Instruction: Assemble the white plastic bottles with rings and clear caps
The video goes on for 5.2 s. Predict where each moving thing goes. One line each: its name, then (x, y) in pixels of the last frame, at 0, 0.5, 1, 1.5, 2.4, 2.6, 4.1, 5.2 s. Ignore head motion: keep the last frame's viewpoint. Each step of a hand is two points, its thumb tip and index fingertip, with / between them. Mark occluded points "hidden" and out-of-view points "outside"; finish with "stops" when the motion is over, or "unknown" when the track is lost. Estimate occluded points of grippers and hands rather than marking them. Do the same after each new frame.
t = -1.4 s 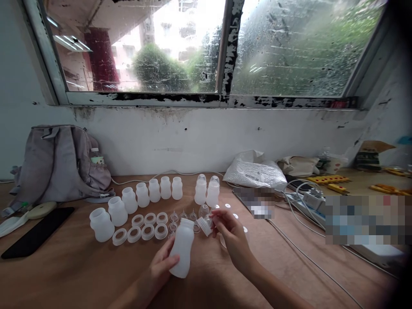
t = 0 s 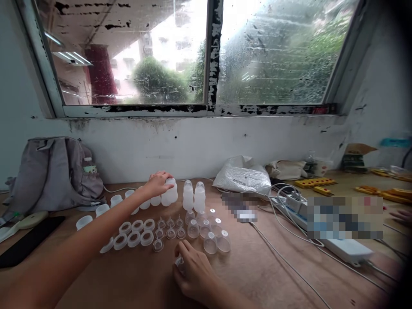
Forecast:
white plastic bottle: (188, 199) (188, 199) (188, 199) (188, 199) (188, 199) (188, 199) (188, 199) (169, 225)
white screw ring: (180, 264) (181, 267) (181, 266) (173, 266) (120, 262) (105, 263) (95, 262) (95, 262)
clear bottle nipple: hidden hidden hidden (178, 258) (174, 253) (172, 250) (169, 244) (169, 244)
clear dome cap: (188, 185) (188, 185) (188, 185) (188, 185) (188, 185) (188, 185) (188, 185) (188, 214)
white screw ring: (188, 191) (188, 191) (188, 191) (188, 191) (188, 191) (188, 191) (188, 191) (184, 217)
left hand: (173, 185)/(173, 179) (178, 189)/(178, 184) (177, 188)/(180, 179) (162, 265)/(174, 251) (121, 269)/(124, 250) (105, 267)/(107, 252) (148, 242)/(155, 233) (158, 247)/(148, 222)
right hand: (179, 268)/(176, 259) (177, 274)/(178, 259) (177, 269)/(180, 257) (175, 260)/(177, 263) (177, 259)/(174, 251) (177, 257)/(173, 244) (177, 252)/(169, 251) (186, 213)/(191, 210)

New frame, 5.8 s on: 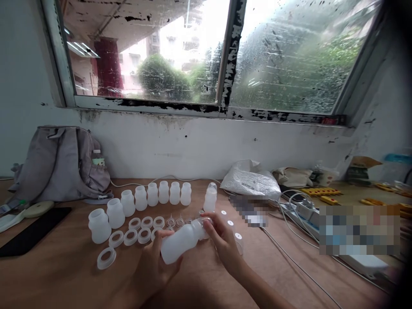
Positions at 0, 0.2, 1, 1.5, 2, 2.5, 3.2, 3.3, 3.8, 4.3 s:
white plastic bottle: (179, 244) (179, 254) (186, 274) (162, 244) (160, 239) (175, 248) (182, 283) (179, 281) (175, 263) (173, 252)
clear dome cap: (204, 227) (202, 236) (213, 250) (217, 219) (208, 244) hidden hidden hidden hidden (208, 247)
white screw ring: (197, 230) (195, 241) (206, 256) (172, 220) (166, 215) (187, 233) (200, 255) (198, 250) (194, 237) (203, 227)
clear bottle nipple: hidden hidden hidden (175, 212) (168, 207) (192, 226) (208, 252) (203, 245) (201, 233) (210, 221)
left hand: (181, 260)/(174, 240) (187, 267)/(182, 247) (184, 262)/(196, 288) (159, 233)/(175, 242) (157, 231)/(171, 233) (182, 261)/(180, 244) (181, 262)/(198, 291) (175, 257)/(194, 286) (172, 247)/(188, 269) (171, 241)/(184, 251)
right hand: (206, 223)/(200, 219) (202, 235)/(199, 228) (215, 236)/(210, 252) (215, 214)/(215, 209) (203, 247)/(203, 238) (193, 239)/(193, 233) (194, 253)/(199, 256) (195, 257)/(194, 249) (205, 230)/(203, 237) (215, 220)/(211, 220)

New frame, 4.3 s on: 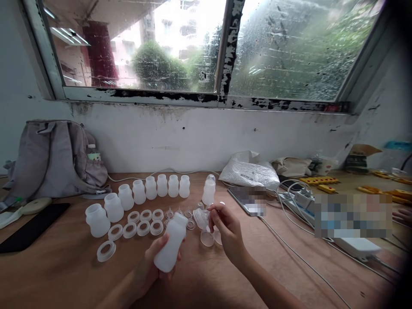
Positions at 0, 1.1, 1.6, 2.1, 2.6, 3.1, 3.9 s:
white plastic bottle: (171, 244) (193, 196) (193, 191) stops
white screw ring: (201, 218) (185, 261) (184, 259) (175, 247) (174, 251) (165, 264) (122, 251)
clear bottle nipple: (207, 212) (185, 256) (185, 255) (177, 245) (183, 247) (179, 249) (192, 234)
left hand: (169, 233)/(182, 242) (175, 246)/(175, 229) (185, 272)/(185, 249) (178, 254)/(178, 237) (176, 256)/(181, 240) (166, 273)/(171, 251) (122, 256)/(126, 237)
right hand: (212, 211)/(208, 211) (202, 192)/(203, 194) (196, 184)/(196, 186) (185, 195)/(187, 199) (185, 251)/(182, 245) (187, 262)/(177, 254) (197, 236)/(191, 233)

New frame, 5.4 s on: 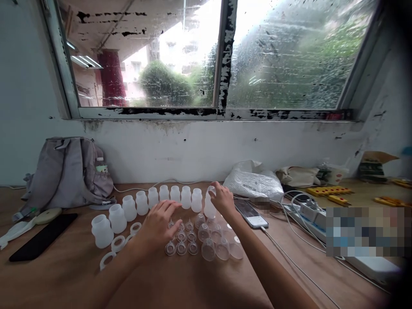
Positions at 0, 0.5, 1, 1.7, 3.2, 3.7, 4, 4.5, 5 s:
white plastic bottle: (210, 205) (177, 204) (181, 220) (172, 222) (165, 241) (170, 235) (177, 219) (172, 215) (172, 217)
clear dome cap: (212, 191) (190, 193) (192, 209) (196, 199) (184, 263) stops
white screw ring: (211, 197) (187, 197) (190, 214) (181, 219) (184, 216) (186, 214) (185, 212) (180, 210) (180, 212)
clear bottle nipple: hidden hidden hidden (186, 216) (188, 210) (189, 208) (188, 208) (185, 206) (185, 208)
left hand: (179, 220)/(184, 207) (188, 215)/(181, 197) (191, 233)/(185, 225) (178, 232)/(171, 223) (184, 234)/(189, 242) (191, 232)/(189, 237) (187, 226)/(175, 222) (181, 227)/(173, 221) (179, 229)/(170, 223)
right hand: (212, 192)/(211, 187) (193, 192)/(192, 186) (189, 196)/(199, 213) (200, 187)/(203, 204) (177, 216)/(181, 215) (193, 199)/(196, 206) (188, 207)/(197, 215) (189, 204)/(190, 207) (190, 209)/(187, 208)

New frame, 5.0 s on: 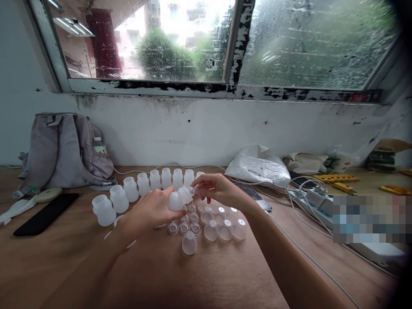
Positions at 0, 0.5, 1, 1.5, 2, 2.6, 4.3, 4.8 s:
white plastic bottle: (178, 199) (166, 192) (158, 182) (172, 205) (215, 182) (212, 187) (211, 184) (211, 184)
clear dome cap: (189, 244) (189, 244) (189, 244) (189, 244) (189, 244) (189, 244) (237, 202) (239, 202)
white screw ring: (186, 194) (186, 195) (175, 245) (174, 244) (174, 244) (175, 244) (174, 246) (188, 210)
clear bottle nipple: (192, 191) (193, 190) (175, 238) (174, 239) (173, 238) (174, 239) hidden (184, 208)
left hand: (184, 211)/(174, 205) (174, 202)/(161, 197) (161, 193)/(155, 180) (183, 209)/(182, 193) (176, 243)/(174, 229) (174, 247)/(175, 235) (170, 248)/(175, 239) (183, 210)/(184, 209)
right hand: (197, 191)/(192, 190) (195, 189)/(193, 189) (175, 234)/(178, 232) (186, 189)/(186, 192) (220, 177)/(220, 178) (218, 182)/(215, 178) (238, 207)/(235, 197) (191, 222)/(186, 204)

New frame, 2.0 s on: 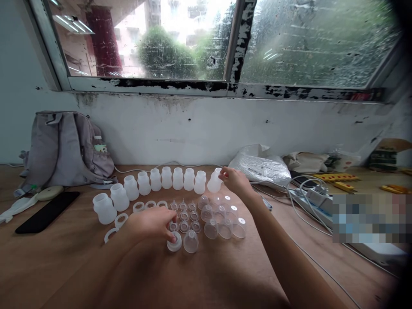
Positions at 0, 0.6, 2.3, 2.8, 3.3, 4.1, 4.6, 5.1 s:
clear dome cap: (191, 242) (191, 242) (238, 201) (240, 201) (240, 201) hidden hidden hidden
white screw ring: (174, 242) (175, 242) (174, 244) (189, 208) (191, 204) (205, 186) (207, 189) (206, 189)
clear bottle nipple: (174, 236) (174, 237) hidden (184, 206) (185, 204) (180, 189) (185, 197) (185, 199)
left hand: (177, 241)/(175, 227) (174, 246)/(176, 233) (170, 246)/(176, 237) (184, 208)/(185, 208) (182, 202)/(185, 206) (183, 192)/(182, 189) (189, 201)/(183, 197) (189, 198)/(182, 195)
right hand: (221, 176)/(220, 176) (219, 181)/(215, 177) (239, 205)/(235, 196) (192, 220)/(187, 202) (189, 216)/(185, 203) (204, 197)/(201, 183) (202, 200)/(200, 186) (201, 199)/(200, 187)

